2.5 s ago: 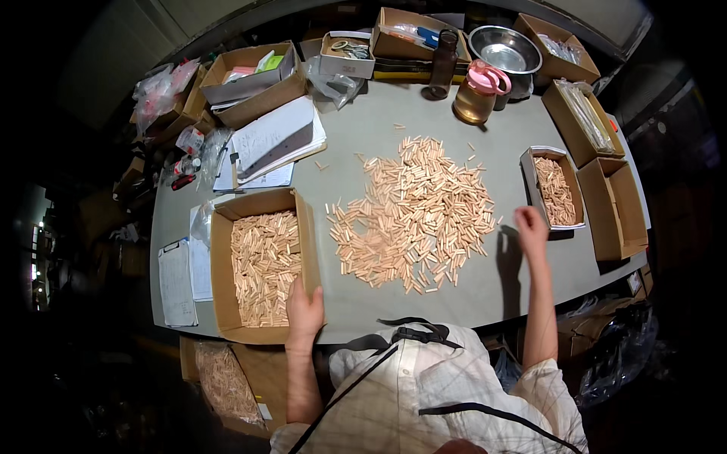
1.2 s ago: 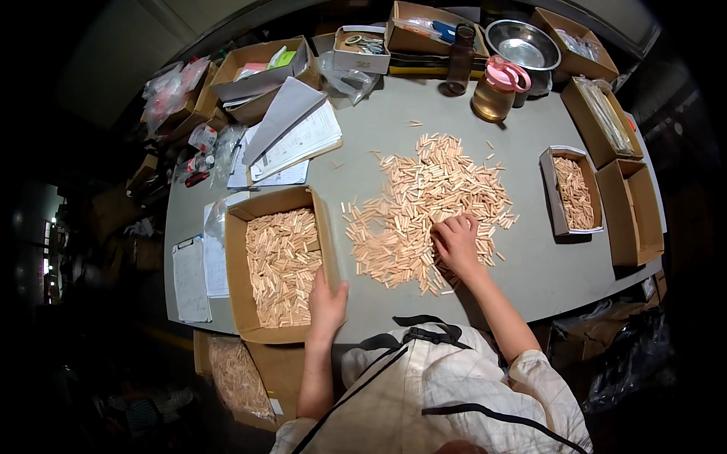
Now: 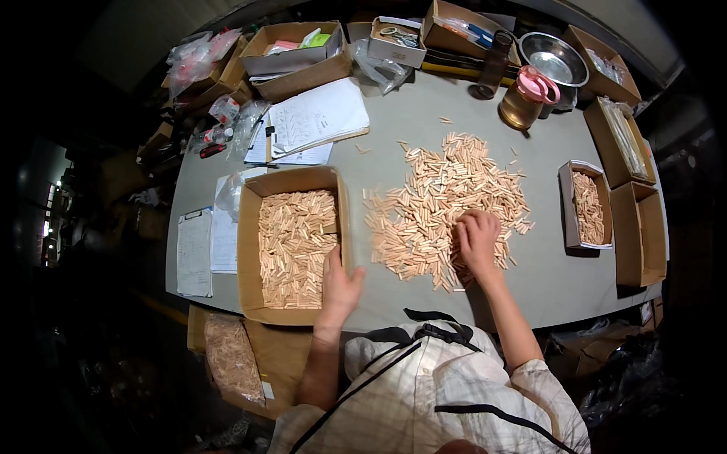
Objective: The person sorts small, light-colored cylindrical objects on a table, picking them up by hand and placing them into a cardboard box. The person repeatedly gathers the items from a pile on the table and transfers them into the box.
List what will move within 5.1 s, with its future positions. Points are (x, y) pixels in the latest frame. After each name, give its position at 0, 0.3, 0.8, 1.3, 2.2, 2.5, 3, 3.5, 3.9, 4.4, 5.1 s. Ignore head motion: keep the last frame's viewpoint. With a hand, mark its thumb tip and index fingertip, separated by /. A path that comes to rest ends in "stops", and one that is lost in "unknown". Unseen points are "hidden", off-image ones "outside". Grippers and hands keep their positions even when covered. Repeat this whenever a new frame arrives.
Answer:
left hand: (361, 269)/(338, 247) (360, 269)/(340, 247) (360, 270)/(343, 248) (359, 270)/(340, 248) (355, 265)/(324, 243) (356, 264)/(322, 243) (354, 264)/(321, 244) (359, 268)/(344, 251) (360, 268)/(341, 249) stops
right hand: (458, 226)/(461, 220) (466, 224)/(471, 207) (426, 267)/(419, 250) (466, 253)/(465, 233) (444, 297)/(457, 262) (468, 285)/(491, 255) (460, 279)/(481, 250) (434, 271)/(428, 251) (492, 276)/(490, 257) (498, 309)/(496, 296) (479, 311)/(475, 301)

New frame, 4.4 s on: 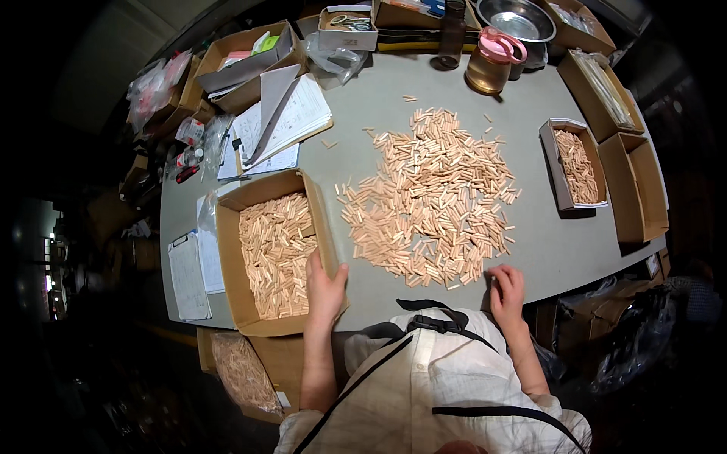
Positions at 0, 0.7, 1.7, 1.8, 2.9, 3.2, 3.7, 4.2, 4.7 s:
large open cardboard box of dowels: (276, 254) (276, 254) (317, 306) (314, 311) (486, 149) (460, 145) (461, 167) (460, 148) (475, 146)
left hand: (344, 266)/(322, 249) (336, 268)/(323, 246) (349, 388)/(359, 361) (349, 390)/(359, 364) (420, 366)/(425, 357) (414, 362)/(416, 356) (383, 359)/(392, 354) (230, 291)/(226, 292) (210, 259)/(210, 260)
right hand: (496, 285)/(492, 273) (477, 290)/(471, 280) (394, 283)/(379, 236) (392, 286)/(377, 239) (621, 192)/(589, 175) (612, 179)/(574, 159) (589, 205)/(559, 187) (568, 216)/(547, 197) (584, 241)/(560, 213)

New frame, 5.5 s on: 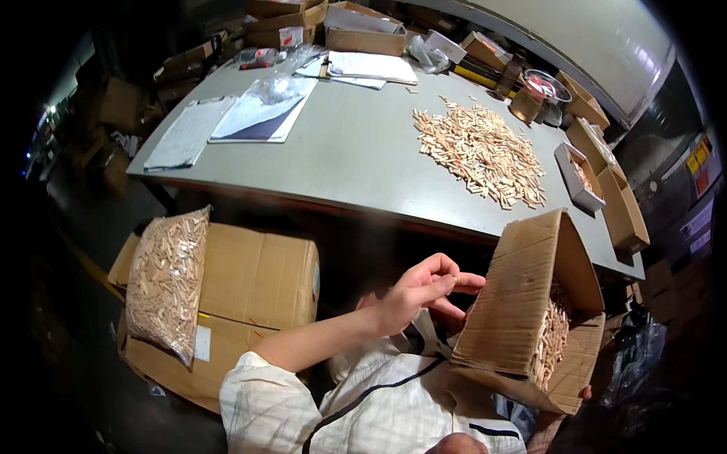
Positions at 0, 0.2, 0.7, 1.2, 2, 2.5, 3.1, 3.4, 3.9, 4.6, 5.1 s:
large open cardboard box of dowels: (532, 312) (546, 306) (564, 280) (506, 304) (479, 306) (455, 304) (452, 303) (453, 302) (458, 295) stops
left hand: (454, 277)/(462, 280) (455, 270)/(464, 275) (419, 234)/(420, 240) (496, 283)/(506, 274) (419, 295)/(425, 237) (384, 279)/(387, 254) (387, 254)/(393, 261) (395, 257)/(396, 269) (426, 175)/(418, 150) (449, 248)/(446, 200) (454, 253)/(450, 197)
right hand: (587, 368)/(571, 342) (589, 362)/(571, 339) (592, 346)/(573, 329) (575, 369)/(560, 342) (552, 318)/(531, 312) (518, 313)/(499, 310) (517, 276)/(511, 290) (514, 274)/(515, 289) (506, 225)/(517, 201) (452, 265)/(464, 223) (481, 246)/(490, 212)

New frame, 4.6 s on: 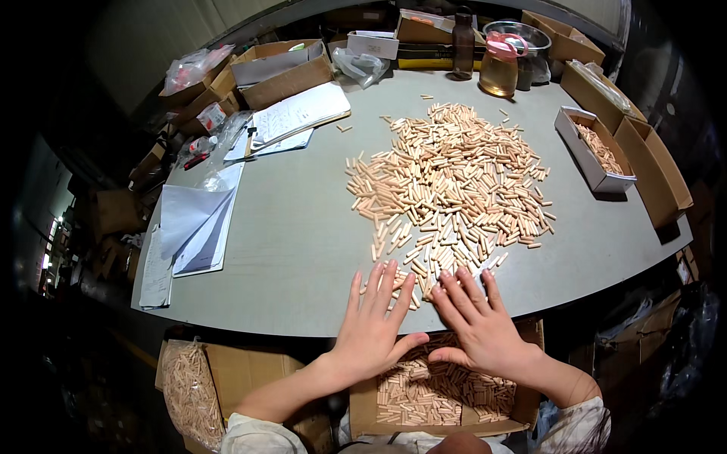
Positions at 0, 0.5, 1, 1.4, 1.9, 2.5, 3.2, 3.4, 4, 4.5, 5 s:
pile of small wooden dowels: (452, 191) (451, 187) (454, 188) (456, 188) (446, 188) (449, 188) (455, 183) (455, 182) (457, 180) (461, 178) (449, 175)
left hand: (424, 336)/(407, 278) (433, 337)/(412, 271) (436, 337)/(416, 268) (431, 336)/(412, 264) (373, 317)/(360, 266) (386, 295)/(403, 254) (418, 281)/(437, 258) (428, 277)/(445, 266) (446, 309)/(446, 254) (437, 396)/(469, 342) (499, 269)/(485, 212)
right hand: (429, 357)/(440, 296) (464, 327)/(472, 272) (506, 287)/(482, 270) (477, 302)/(471, 260) (526, 283)/(505, 289) (539, 248)/(520, 253) (535, 251)/(519, 257) (536, 250)/(520, 254) (541, 247)/(526, 244) (533, 254)/(520, 255) (540, 246)/(530, 239)

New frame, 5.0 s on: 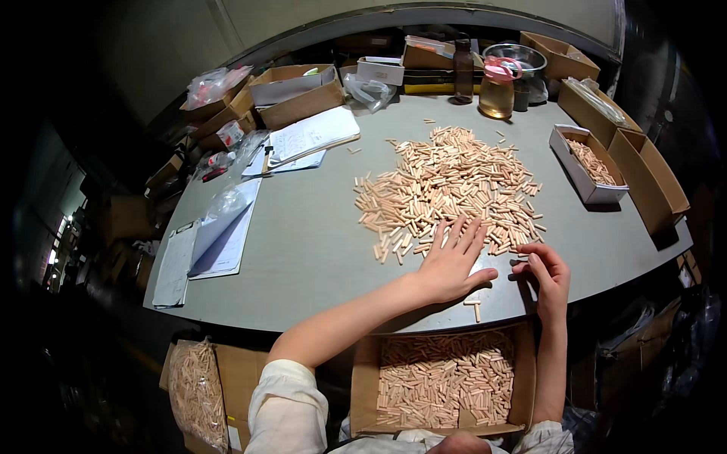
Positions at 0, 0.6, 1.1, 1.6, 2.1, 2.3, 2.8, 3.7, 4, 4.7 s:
small white box of dowels: (588, 163) (588, 163) (588, 163) (588, 163) (588, 163) (591, 165) (600, 201) (599, 216) stops
left hand: (496, 278)/(483, 227) (471, 341)/(480, 285) (406, 251)/(401, 250) (427, 276)/(428, 270) (412, 257)/(420, 236) (405, 252)/(411, 231) (393, 240)/(387, 216) (394, 232)/(388, 212) (400, 237)/(394, 214) (416, 264)/(437, 246)
right hand: (534, 255)/(524, 250) (530, 259)/(520, 253) (531, 259)/(521, 254) (476, 275)/(474, 269) (559, 175)/(557, 172) (595, 170)/(596, 175) (599, 232)/(601, 227) (468, 293)/(474, 245) (444, 338)/(444, 281) (502, 296)/(479, 285)

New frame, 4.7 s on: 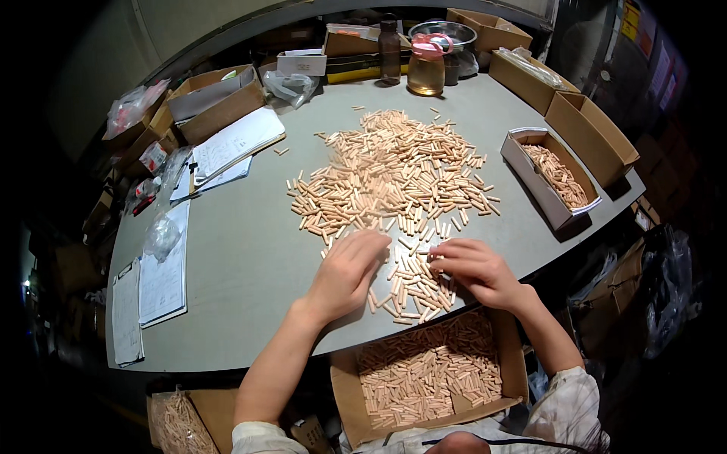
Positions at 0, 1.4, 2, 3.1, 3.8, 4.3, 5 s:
pile of small wooden dowels: (392, 177) (392, 177) (392, 177) (392, 177) (398, 177) (406, 171) (400, 174)
left hand: (368, 262)/(387, 239) (346, 267)/(373, 254) (377, 332)/(399, 335) (420, 356)/(442, 348) (371, 253)/(346, 210) (420, 329)/(429, 270) (358, 252)/(362, 222)
right hand: (467, 276)/(441, 270) (480, 290)/(463, 296) (482, 265)/(469, 264) (481, 296)/(462, 303) (459, 250)/(458, 218) (443, 269)/(435, 237) (459, 270)/(440, 252)

